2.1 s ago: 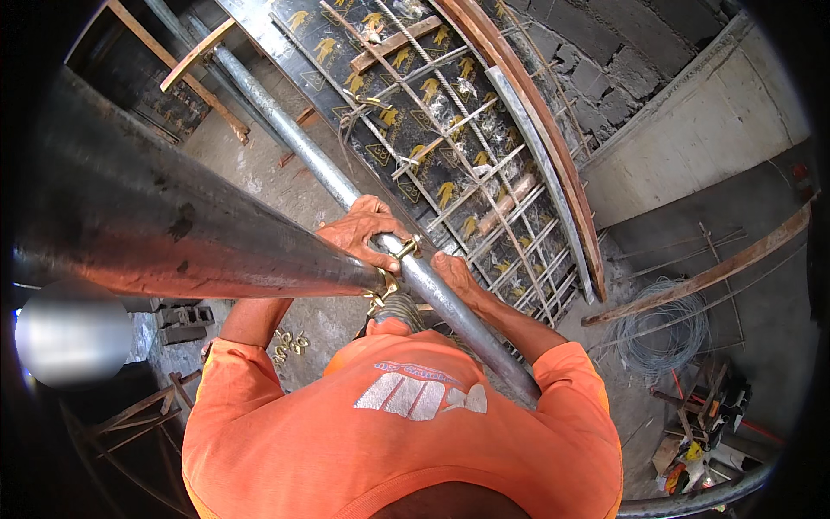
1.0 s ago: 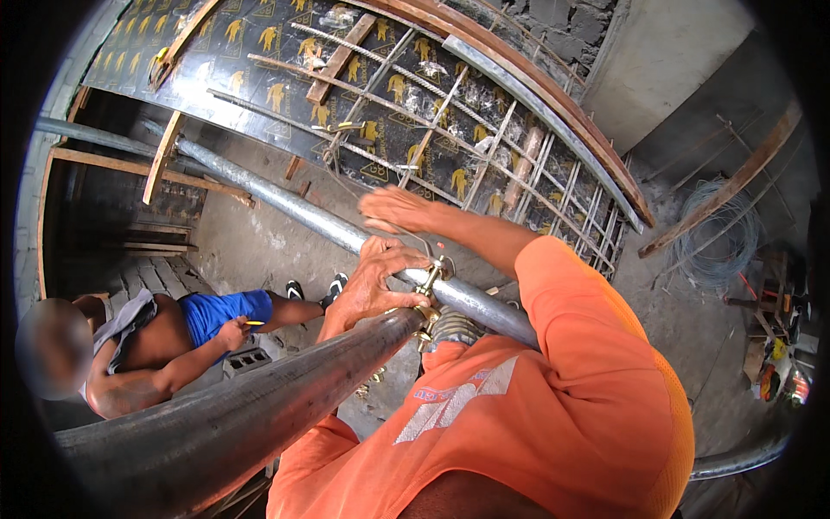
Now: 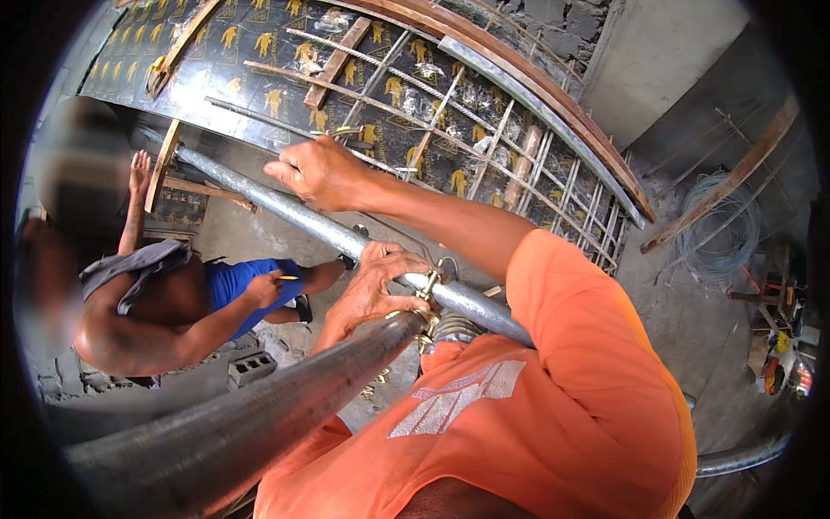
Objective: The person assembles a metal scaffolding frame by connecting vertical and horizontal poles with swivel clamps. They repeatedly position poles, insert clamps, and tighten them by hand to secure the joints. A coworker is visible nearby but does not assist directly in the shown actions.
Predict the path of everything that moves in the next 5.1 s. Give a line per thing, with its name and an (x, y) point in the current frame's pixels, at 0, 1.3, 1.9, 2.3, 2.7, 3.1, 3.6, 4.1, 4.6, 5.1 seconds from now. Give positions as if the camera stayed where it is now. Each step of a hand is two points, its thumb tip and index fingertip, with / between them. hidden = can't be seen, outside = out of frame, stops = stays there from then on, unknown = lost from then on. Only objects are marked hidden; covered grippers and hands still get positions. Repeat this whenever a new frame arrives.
silver offset ring wrench: (383, 224) (485, 278) (481, 271) (482, 275) (483, 279) (487, 278) (456, 265) (461, 275) (486, 276) (458, 268)
left hand: (423, 314)/(426, 270) (415, 294)/(418, 263) (320, 201)/(324, 207) (319, 203)/(323, 209) (361, 238)/(349, 227) (431, 319)/(429, 265) (430, 326)/(431, 271) (429, 322)/(417, 273) (427, 321)/(417, 272) (427, 326)/(409, 277)
right hand: (275, 175)/(299, 181) (515, 289)/(522, 297) (507, 284)/(510, 290) (517, 300)/(533, 303) (511, 302)/(520, 306) (508, 297)/(521, 299) (469, 285)/(472, 276) (479, 279)/(489, 298) (505, 292)/(517, 304) (468, 281)/(475, 277)

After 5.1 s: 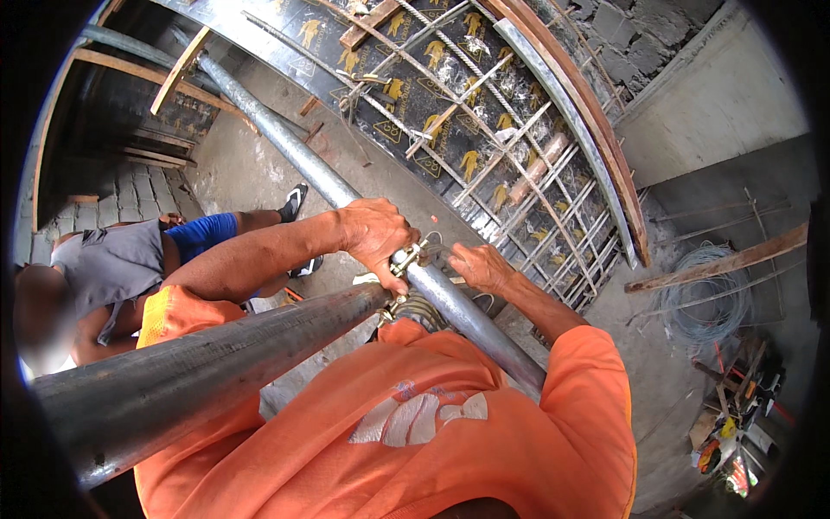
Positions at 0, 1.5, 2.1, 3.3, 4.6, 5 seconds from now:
silver offset ring wrench: (444, 248) (452, 254) (468, 268) (462, 268) (444, 244) (449, 251)
right hand: (449, 265)/(457, 262) (461, 266)/(465, 265) (483, 298)/(503, 301) (471, 273)/(484, 292) (448, 257)/(455, 252) (457, 256)/(459, 264)

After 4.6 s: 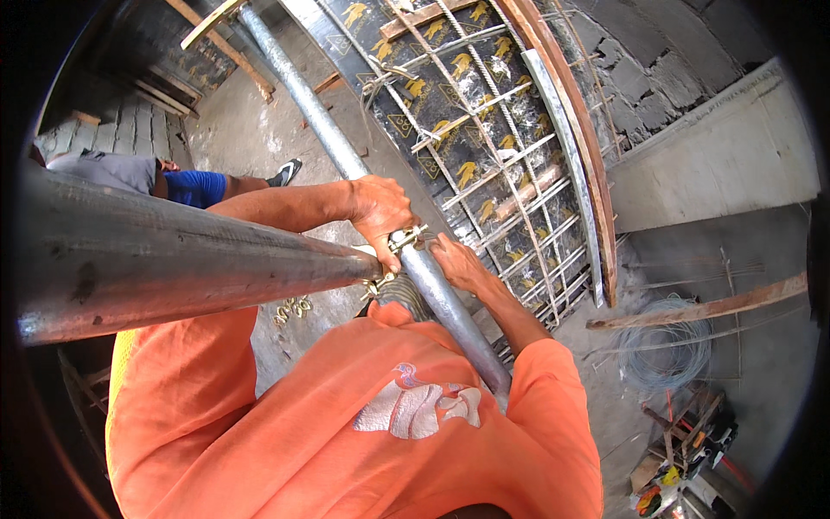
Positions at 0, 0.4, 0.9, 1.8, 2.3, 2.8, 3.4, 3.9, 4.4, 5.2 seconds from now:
silver offset ring wrench: (432, 239) (436, 246) (452, 257) (445, 234) (442, 234) (444, 238) (457, 258) (490, 237) (502, 316) (511, 394)
left hand: (389, 273)/(397, 226) (388, 275)/(396, 229) (389, 274)/(399, 229) (430, 180)/(415, 185) (431, 182)/(416, 176) (430, 184)/(408, 180) (430, 183)/(408, 179) (415, 181)/(407, 177) (409, 207)/(415, 192) (405, 190)/(403, 179)
right hand: (434, 251)/(440, 249) (444, 250)/(441, 260) (460, 281)/(474, 297) (450, 251)/(458, 249) (448, 245)/(446, 251) (451, 248)/(456, 265) (463, 281)/(474, 285) (481, 283)/(491, 289) (479, 321)/(492, 321) (473, 399)/(466, 393)

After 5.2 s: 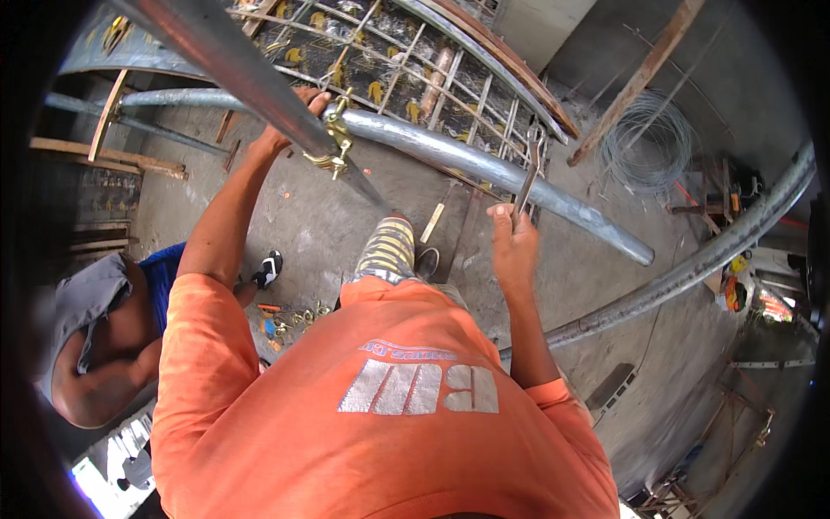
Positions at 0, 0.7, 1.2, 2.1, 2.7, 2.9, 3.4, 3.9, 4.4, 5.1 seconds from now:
silver offset ring wrench: (528, 179) (507, 178) (393, 229) (155, 136) (175, 129) (172, 125) (173, 130) (174, 135) (176, 140) (150, 147)
left hand: (325, 96)/(320, 97) (320, 98)/(323, 92) (292, 124)/(284, 104) (204, 186)/(211, 183) (144, 172)/(146, 172) (137, 153)/(136, 154) (141, 120)/(146, 114) (130, 126)/(138, 109) (117, 109)/(119, 109) (136, 82)/(146, 91)
right hand: (500, 206)/(491, 213) (485, 205)/(474, 211) (372, 240)/(376, 243) (154, 149)/(162, 157) (168, 143)/(178, 138) (164, 137)/(176, 134) (155, 130)/(160, 122) (164, 127)/(171, 128) (172, 147)/(167, 153) (147, 147)/(150, 150)

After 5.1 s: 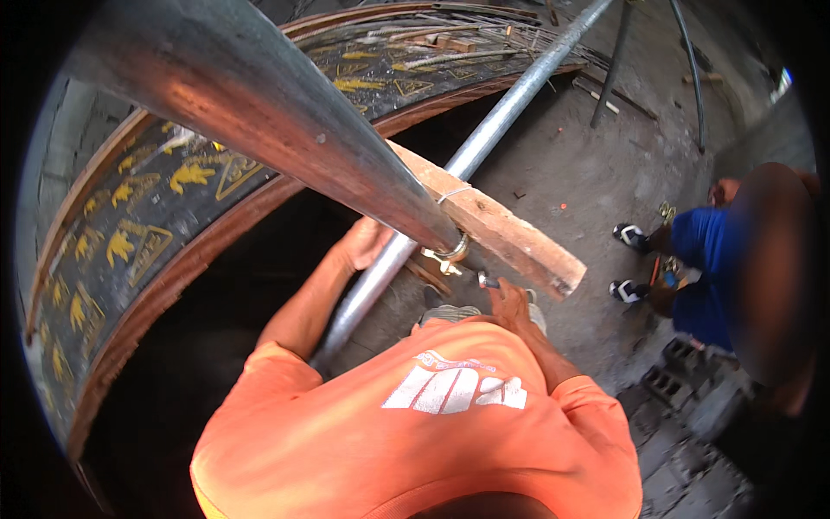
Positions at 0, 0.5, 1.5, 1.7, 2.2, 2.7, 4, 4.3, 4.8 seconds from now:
silver offset ring wrench: (492, 284) (428, 287) (371, 226) (372, 235) (417, 238) (424, 198) (401, 237) (377, 243) (383, 242)
left hand: (390, 199)/(416, 206) (377, 254)/(384, 237) (369, 232)/(376, 244) (372, 236)/(377, 243) (418, 254)/(417, 241) (430, 217)/(432, 218) (399, 219)/(411, 207) (400, 219)/(402, 205) (392, 216)/(405, 207)
right hand: (489, 289)/(495, 290) (436, 312)/(456, 307) (450, 300)/(463, 315) (468, 296)/(482, 312) (484, 292)/(492, 307) (492, 281)/(500, 294) (388, 259)/(383, 271) (366, 248)/(354, 254) (364, 245)/(349, 247)

